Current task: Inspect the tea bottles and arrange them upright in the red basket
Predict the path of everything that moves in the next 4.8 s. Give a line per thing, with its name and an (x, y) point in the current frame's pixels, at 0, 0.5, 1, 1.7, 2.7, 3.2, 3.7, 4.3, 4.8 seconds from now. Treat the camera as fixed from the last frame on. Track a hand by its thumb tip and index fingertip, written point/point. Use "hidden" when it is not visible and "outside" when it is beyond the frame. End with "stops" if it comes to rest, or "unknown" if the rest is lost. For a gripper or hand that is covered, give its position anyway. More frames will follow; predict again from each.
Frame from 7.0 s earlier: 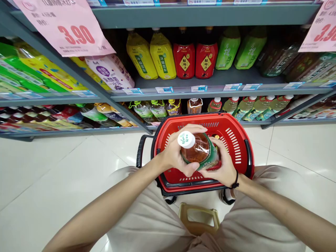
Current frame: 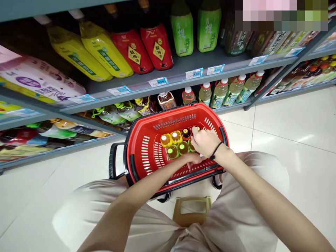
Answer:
green-label jasmine tea bottle with white cap: hidden (194, 163) (199, 157) stops
green-label jasmine tea bottle with white cap: (239, 39) (239, 39) (239, 39) (239, 39) (239, 39) (234, 37) (228, 43) (207, 110) (191, 142)
right hand: (193, 136)/(194, 134) (194, 137)/(195, 135) (197, 138)/(198, 133) (202, 118)/(203, 117) unknown

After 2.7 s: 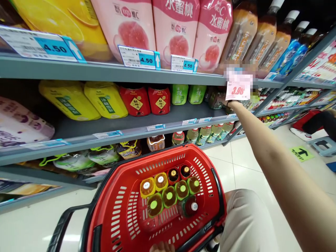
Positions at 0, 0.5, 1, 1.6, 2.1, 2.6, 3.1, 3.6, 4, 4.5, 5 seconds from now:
green-label jasmine tea bottle with white cap: (217, 99) (215, 99) (213, 104) (206, 157) (196, 196) (193, 208) (190, 189) (185, 187) (179, 184) (180, 186) (178, 182)

